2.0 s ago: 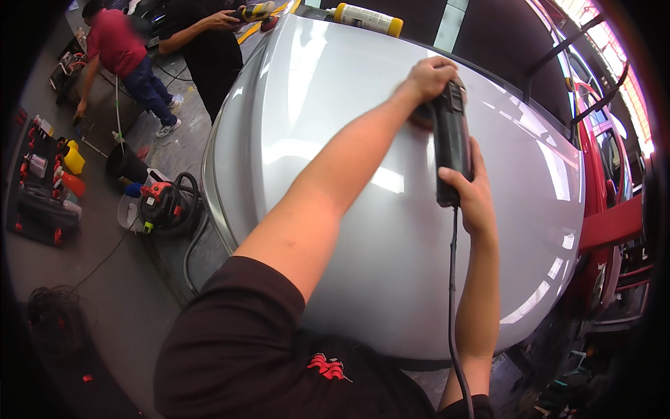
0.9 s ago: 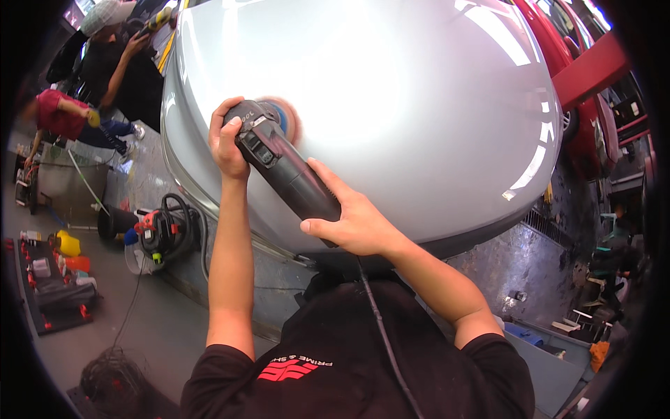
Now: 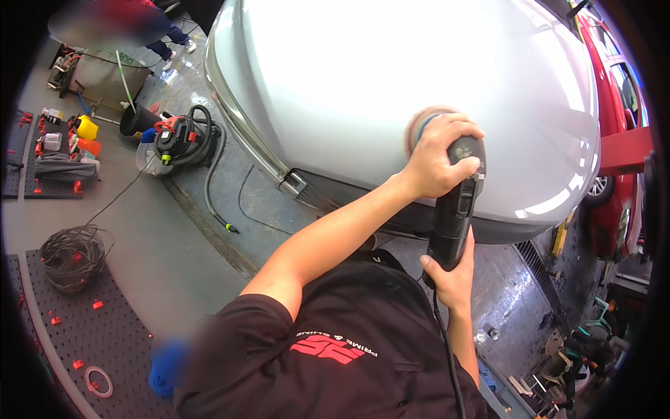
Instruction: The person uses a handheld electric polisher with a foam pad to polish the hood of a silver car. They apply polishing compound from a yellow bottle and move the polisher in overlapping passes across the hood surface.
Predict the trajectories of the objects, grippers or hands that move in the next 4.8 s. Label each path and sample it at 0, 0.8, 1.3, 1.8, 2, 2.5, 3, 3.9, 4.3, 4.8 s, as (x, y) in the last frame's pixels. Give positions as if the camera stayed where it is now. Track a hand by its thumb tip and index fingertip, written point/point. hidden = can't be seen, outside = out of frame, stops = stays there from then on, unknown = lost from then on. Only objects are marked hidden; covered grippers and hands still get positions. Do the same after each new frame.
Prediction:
black electric polisher: (454, 194) (340, 177) (445, 212) (430, 208) (448, 213) (529, 243) (557, 236) (550, 177) (580, 195) (550, 143)
left hand: (472, 164)/(477, 138) (300, 143)/(304, 111) (457, 193)/(466, 167) (438, 205)/(440, 168) (463, 213)/(468, 176) (544, 247)/(557, 228) (579, 219)/(584, 207) (556, 150)/(557, 133) (594, 170)/(595, 160) (546, 102)/(545, 88)
right hand: (423, 258)/(462, 219) (362, 249)/(378, 186) (414, 268)/(448, 229) (408, 272)/(439, 230) (417, 269)/(456, 231) (488, 276)/(513, 258) (535, 253)/(546, 240) (534, 219)/(547, 188) (568, 213)/(571, 200) (548, 190)/(551, 149)

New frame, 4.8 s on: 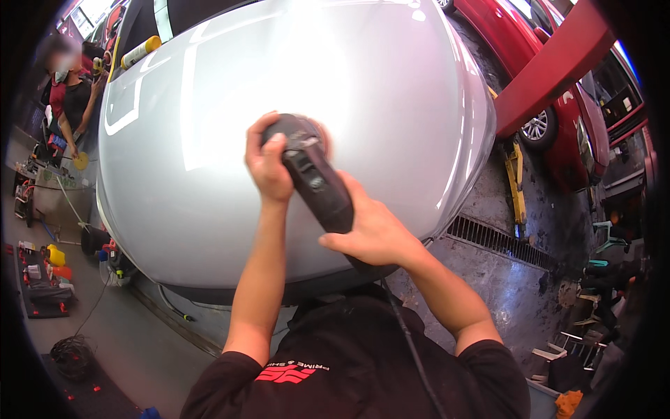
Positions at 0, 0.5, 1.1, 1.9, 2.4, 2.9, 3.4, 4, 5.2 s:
black electric polisher: (314, 176) (390, 116) (372, 83) (378, 51) (362, 41) (263, 36) (377, 17) outside (320, 105)
left hand: (276, 135)/(276, 115) (250, 98)/(230, 89) (227, 128)/(199, 120) (227, 131)/(199, 122) unknown
right hand: (327, 240)/(344, 171) (391, 153)/(415, 104) (360, 104)/(392, 69) (372, 62)/(396, 41) (347, 46)/(379, 27) (250, 51)/(274, 20) (366, 15)/(380, 10) outside (320, 130)/(333, 109)

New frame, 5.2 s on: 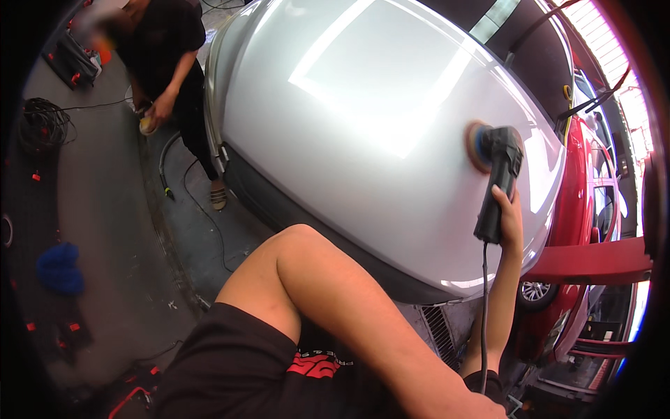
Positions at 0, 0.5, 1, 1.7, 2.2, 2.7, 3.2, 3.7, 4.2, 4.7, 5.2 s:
black electric polisher: (499, 173) (401, 185) (324, 146) (259, 70) (307, 95) (281, 41) (312, 28) (328, 44) (320, 39) (313, 34) (315, 31)
left hand: outside (431, 162)/(439, 134) (322, 115)/(326, 105) (266, 37)/(272, 32) (341, 60)/(347, 58) (313, 9)/(317, 11) outside outside outside outside outside
right hand: (494, 187)/(496, 179) (382, 219)/(420, 193) (311, 190)/(348, 151) (237, 104)/(286, 77) (266, 123)/(331, 122) (288, 39)/(298, 56) (284, 21)/(316, 41) (285, 35)/(314, 60) (288, 33)/(317, 53) (281, 26)/(310, 46) (286, 22)/(313, 44)

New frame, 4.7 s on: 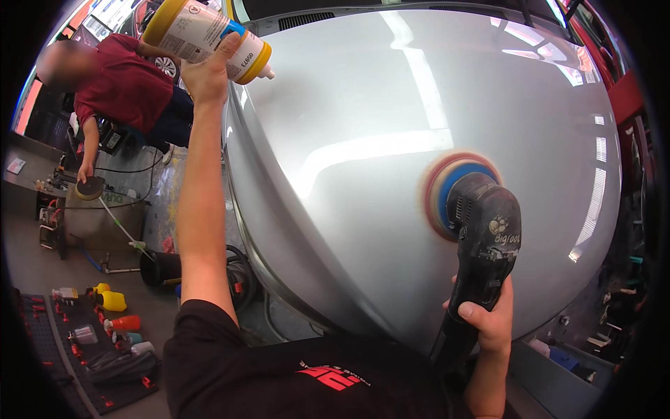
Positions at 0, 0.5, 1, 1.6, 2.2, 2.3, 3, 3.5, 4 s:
black electric polisher: (482, 251) (483, 247) (479, 241) (487, 231) (414, 149) (394, 122) (500, 268) (448, 288) (311, 128)
yellow and white polishing compound bottle: (207, 40) (209, 41) (207, 33) (306, 3) (312, 7) stops
left hand: (235, 38)/(211, 26) (237, 43)/(221, 34) (238, 40)/(220, 27) (288, 18)/outside (298, 130)/(296, 58) (368, 361)/(413, 336) unknown
right hand: (463, 304)/(475, 256) (468, 298)/(477, 251) (466, 293)/(475, 246) (465, 293)/(479, 246) (411, 170)/(419, 151) (405, 143)/(411, 134) (515, 284)/(493, 268) (477, 272)/(457, 250) (312, 96)/(315, 86)

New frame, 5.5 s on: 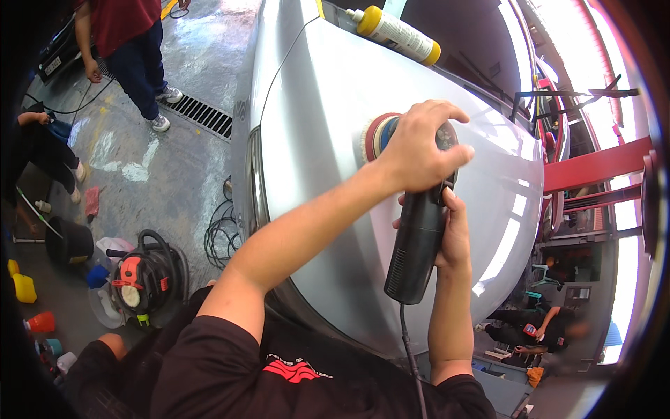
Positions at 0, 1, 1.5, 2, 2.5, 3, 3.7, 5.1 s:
black electric polisher: (421, 204) (430, 225) (431, 201) (420, 134) (409, 92) (407, 87) (409, 85) (413, 129)
left hand: (460, 160)/(460, 127) (462, 179)/(460, 169) (454, 163)/(455, 144) (433, 82)/(433, 72) (415, 36)/(415, 34) (413, 27)/(415, 27) (415, 29)/(416, 26) (422, 51)/(426, 58)
right hand: (449, 188)/(414, 186) (429, 285)/(418, 254) (431, 250)/(420, 225) (430, 174)/(413, 157) (421, 116)/(400, 113) (425, 104)/(399, 105) (427, 108)/(404, 109) (429, 174)/(406, 152)

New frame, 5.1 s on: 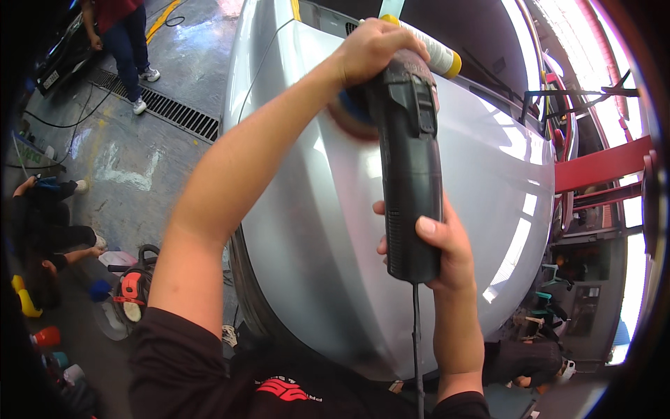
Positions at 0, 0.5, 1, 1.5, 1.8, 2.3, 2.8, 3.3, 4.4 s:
black electric polisher: (406, 152) (425, 223) (421, 240) (415, 200) (410, 172) (399, 118) (388, 78) (387, 67) (414, 165)
left hand: (416, 50)/(423, 58) (450, 172)/(452, 147) (449, 220)/(458, 193) (438, 147)/(438, 124) (423, 104)/(427, 90) (404, 48)/(408, 38) (388, 13)/(389, 4) (386, 4)/outside (425, 102)/(422, 73)
right hand: (421, 218)/(399, 179) (415, 308)/(411, 257) (412, 319)/(411, 267) (409, 273)/(403, 219) (408, 234)/(401, 192) (403, 159)/(390, 140) (395, 102)/(379, 98) (392, 84)/(379, 85) (420, 226)/(406, 190)

